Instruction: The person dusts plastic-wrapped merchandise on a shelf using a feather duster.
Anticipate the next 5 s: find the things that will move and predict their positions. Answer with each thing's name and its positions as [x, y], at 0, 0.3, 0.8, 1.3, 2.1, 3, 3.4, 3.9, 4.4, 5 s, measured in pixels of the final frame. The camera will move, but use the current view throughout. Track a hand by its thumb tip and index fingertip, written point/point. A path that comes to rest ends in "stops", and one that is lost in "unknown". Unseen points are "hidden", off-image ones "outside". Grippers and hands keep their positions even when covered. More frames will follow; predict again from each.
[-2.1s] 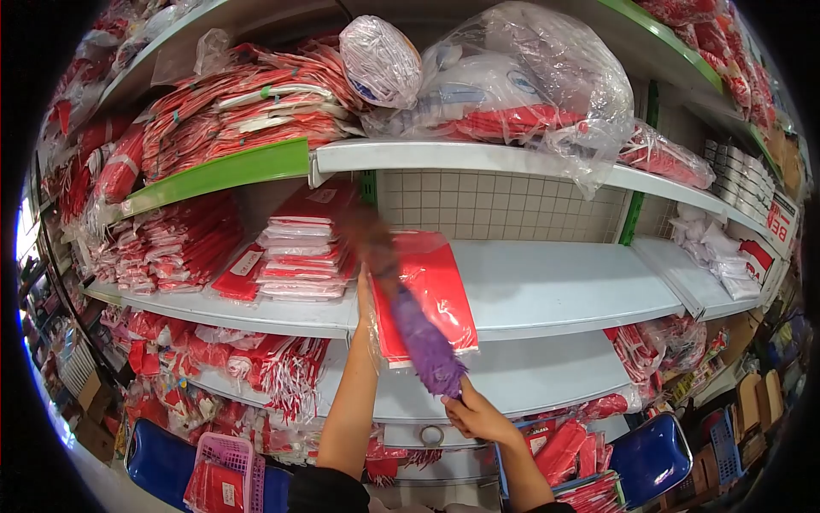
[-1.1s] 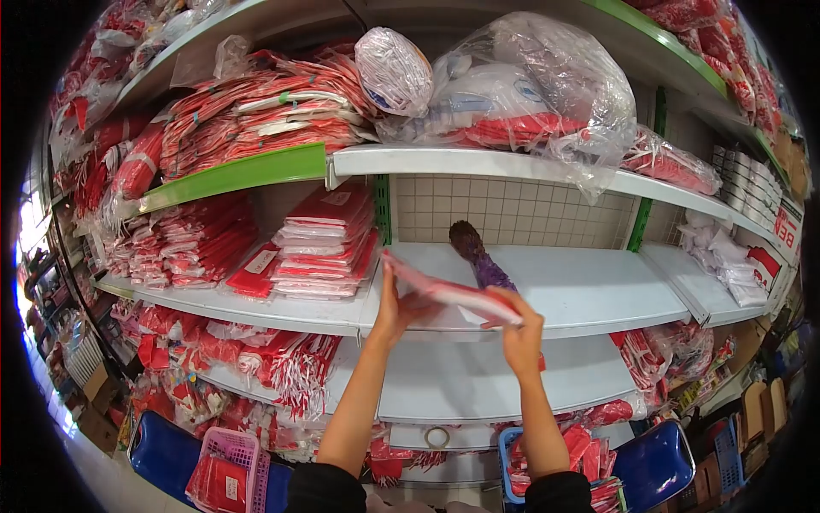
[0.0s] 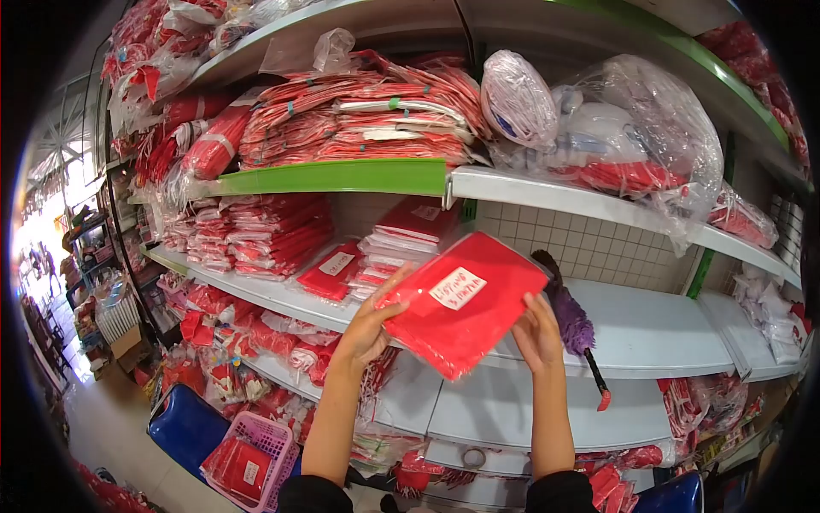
red cloth packet with white label: [461, 301] [412, 253] [412, 226] [408, 221] stops
red cloth packet with white label: [240, 468] [240, 468] [240, 468] [240, 468] [240, 468] [240, 468] [240, 468] [240, 468] [240, 468] [223, 457]
left hand: [410, 305]/[410, 268] [368, 259]/[365, 231] [381, 213]/[379, 200] [380, 230]/[374, 208] [378, 235]/[364, 216] outside outside [255, 504]/[247, 505] [251, 500]/[238, 502] [253, 500]/[244, 505]
right hand: [532, 295]/[521, 277] [469, 274]/[476, 247] [427, 258]/[424, 236] [428, 242]/[422, 232] [431, 257]/[430, 233] outside [414, 509]/[420, 509] [280, 477]/[278, 476] [236, 469]/[225, 467] [231, 452]/[229, 449]

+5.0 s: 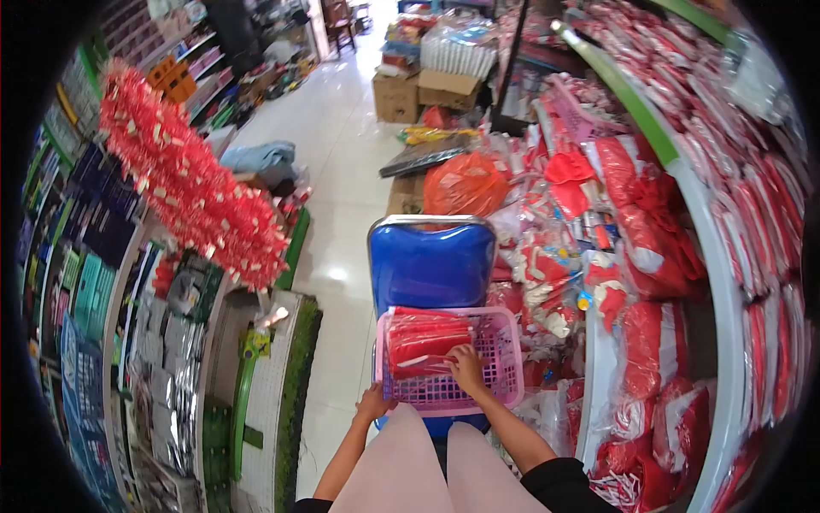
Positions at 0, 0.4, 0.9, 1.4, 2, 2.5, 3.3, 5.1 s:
red cloth packet with white label: [429, 344] [512, 360] outside hidden hidden hidden hidden hidden
left hand: [394, 401]/[380, 382] [448, 359]/[451, 361] outside unknown
right hand: [446, 362]/[448, 356] [554, 375]/[553, 364] outside unknown

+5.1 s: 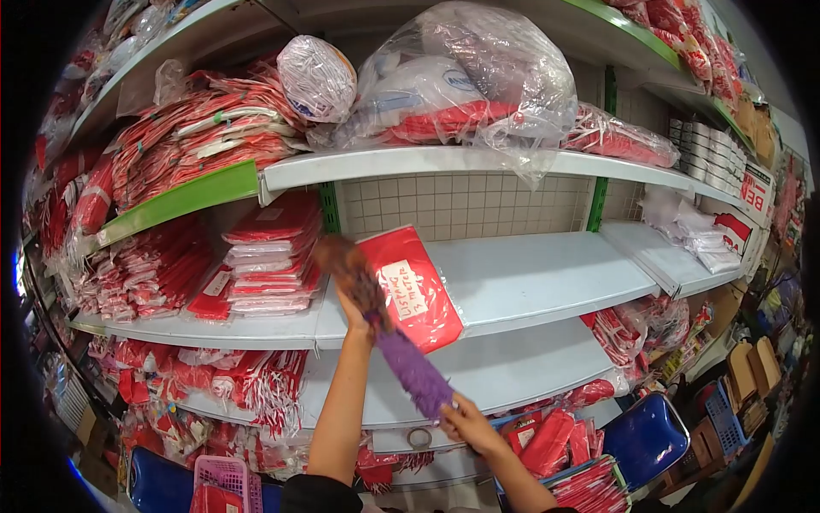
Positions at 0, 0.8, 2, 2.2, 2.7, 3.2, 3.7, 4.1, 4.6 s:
purple and brown feather duster: [400, 351] [461, 339] [497, 318] [472, 252] [435, 309] [435, 342] [409, 312] [413, 345] [452, 320]
red cloth packet with white label: [407, 292] [403, 296] [445, 331] [463, 333] [457, 311] [410, 290] [414, 290] [415, 293] [406, 295]
left hand: [333, 274]/[374, 267] [331, 278]/[381, 271] [417, 299]/[432, 301] [436, 303]/[428, 288] [408, 296]/[445, 288] [363, 273]/[389, 262] [362, 274]/[389, 267] [368, 274]/[390, 268] [370, 274]/[393, 265]
right hand: [445, 400]/[440, 394] [460, 405]/[457, 411] [493, 386]/[493, 372] [470, 379]/[479, 357] [448, 390]/[455, 367] [463, 407]/[464, 396] [436, 368]/[438, 373] [451, 403]/[454, 408] [454, 390]/[456, 395]

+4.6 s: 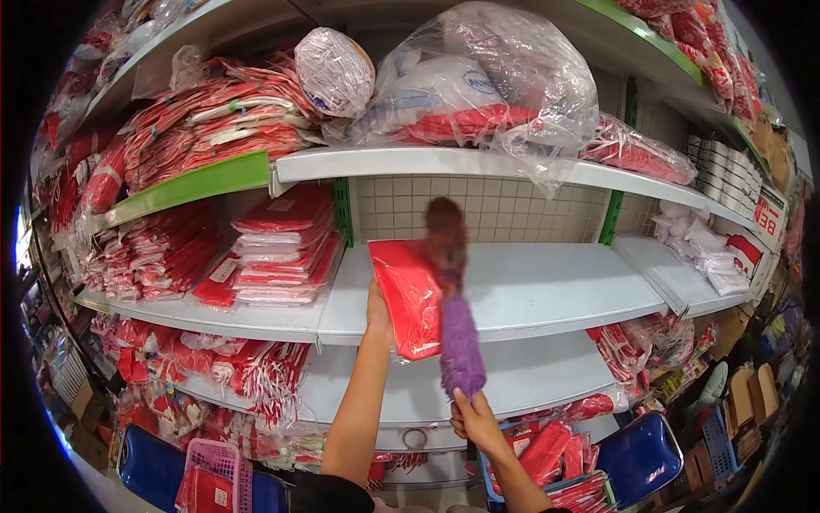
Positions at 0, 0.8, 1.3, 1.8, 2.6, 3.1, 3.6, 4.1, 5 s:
purple and brown feather duster: [457, 324] [473, 289] stops
red cloth packet with white label: [413, 296] [419, 299] [378, 299] [328, 248] [276, 216] stops
left hand: [378, 272]/[401, 265] [378, 272]/[407, 268] [341, 268]/[390, 279] [255, 245]/[252, 223] [272, 262]/[263, 235] [270, 265]/[261, 239] [269, 267]/[250, 234] [263, 347]/[242, 323] outside
right hand: [453, 396]/[454, 401] [447, 328]/[466, 283] [377, 330]/[395, 286] [351, 244]/[336, 237] [268, 231]/[274, 213] [266, 225]/[265, 211] [262, 240]/[262, 219] [285, 384]/[278, 377] [379, 504]/[380, 500]

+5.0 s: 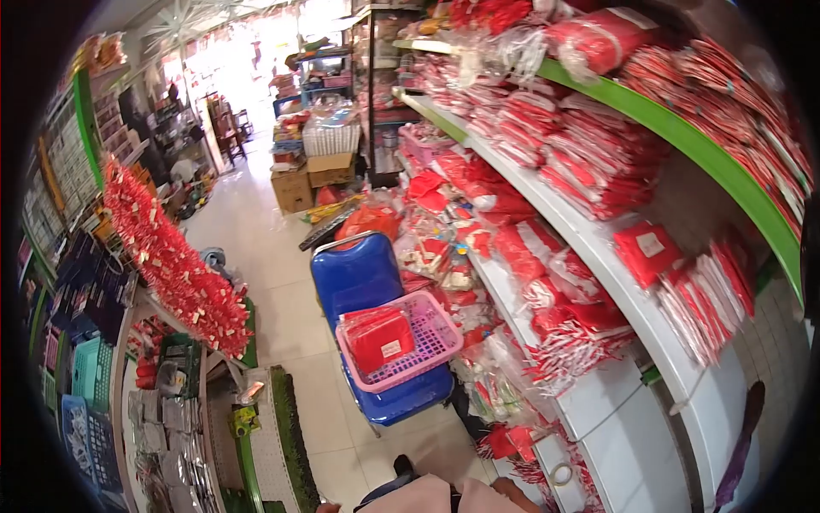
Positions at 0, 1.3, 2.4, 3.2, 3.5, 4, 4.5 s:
red cloth packet with white label: [379, 340] [379, 340] [422, 285] [576, 307] [673, 374] [732, 431] [729, 434]
left hand: [347, 495]/[340, 499] [368, 376]/[348, 370] [377, 303]/[387, 312] [526, 267]/[550, 280] [657, 310]/[675, 335] [742, 416]/[743, 410] [741, 415]/[742, 409]
right hand: [487, 486]/[489, 484] [380, 340]/[372, 326] [448, 267]/[453, 266] [616, 339]/[629, 320] [704, 415]/[712, 396] unknown

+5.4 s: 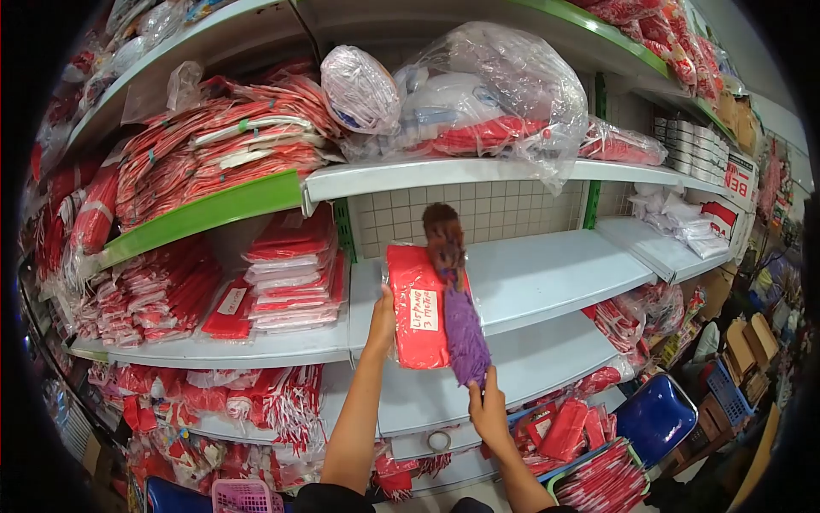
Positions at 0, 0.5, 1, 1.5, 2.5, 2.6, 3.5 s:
purple and brown feather duster: [461, 324] [434, 333] [422, 340] [467, 324] [459, 316] [457, 315] [466, 332]
red cloth packet with white label: [428, 307] [432, 313] [424, 299] [412, 304] stops
left hand: [382, 285]/[407, 291] [381, 283]/[408, 290] [368, 289]/[393, 290] [366, 287]/[391, 283] [364, 276]/[398, 280] [362, 277]/[399, 280] [354, 280]/[397, 279]
right hand: [469, 385]/[477, 374] [472, 391]/[475, 380] [470, 387]/[467, 379] [478, 388]/[481, 376] [480, 371]/[483, 355] [476, 374]/[483, 355] [480, 397]/[486, 385]

